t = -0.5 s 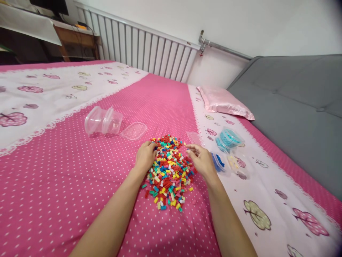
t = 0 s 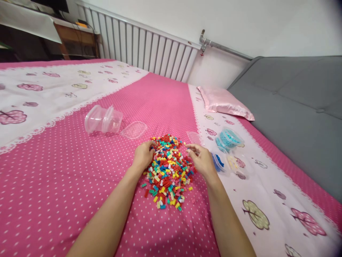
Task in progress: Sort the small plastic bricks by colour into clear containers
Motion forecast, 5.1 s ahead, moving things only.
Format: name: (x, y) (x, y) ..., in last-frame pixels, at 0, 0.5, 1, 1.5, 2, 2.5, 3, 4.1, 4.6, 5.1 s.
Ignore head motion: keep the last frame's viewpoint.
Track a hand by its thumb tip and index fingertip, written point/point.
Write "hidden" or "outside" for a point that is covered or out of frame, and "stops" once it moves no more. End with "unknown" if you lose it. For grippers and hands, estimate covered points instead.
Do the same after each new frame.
bunch of dark blue bricks: hidden (162, 149) (147, 148) (136, 145) (138, 145) (145, 147) (144, 148) (149, 150) (143, 149) (143, 149)
left hand: (154, 150)/(157, 147) (159, 147)/(162, 141) (147, 142)/(148, 142) (135, 141)/(135, 139) (135, 140)/(137, 139) (141, 141)/(148, 137) (143, 142)/(145, 140) (146, 142)/(155, 139) (140, 143)/(142, 141) (141, 143)/(142, 142)
right hand: (188, 150)/(185, 147) (185, 147)/(185, 145) (185, 144)/(180, 140) (171, 145)/(168, 142) (176, 144)/(174, 142) (177, 141)/(175, 138) (177, 139)/(172, 133) (168, 142)/(164, 137) (169, 146)/(169, 142) (170, 147)/(167, 144)

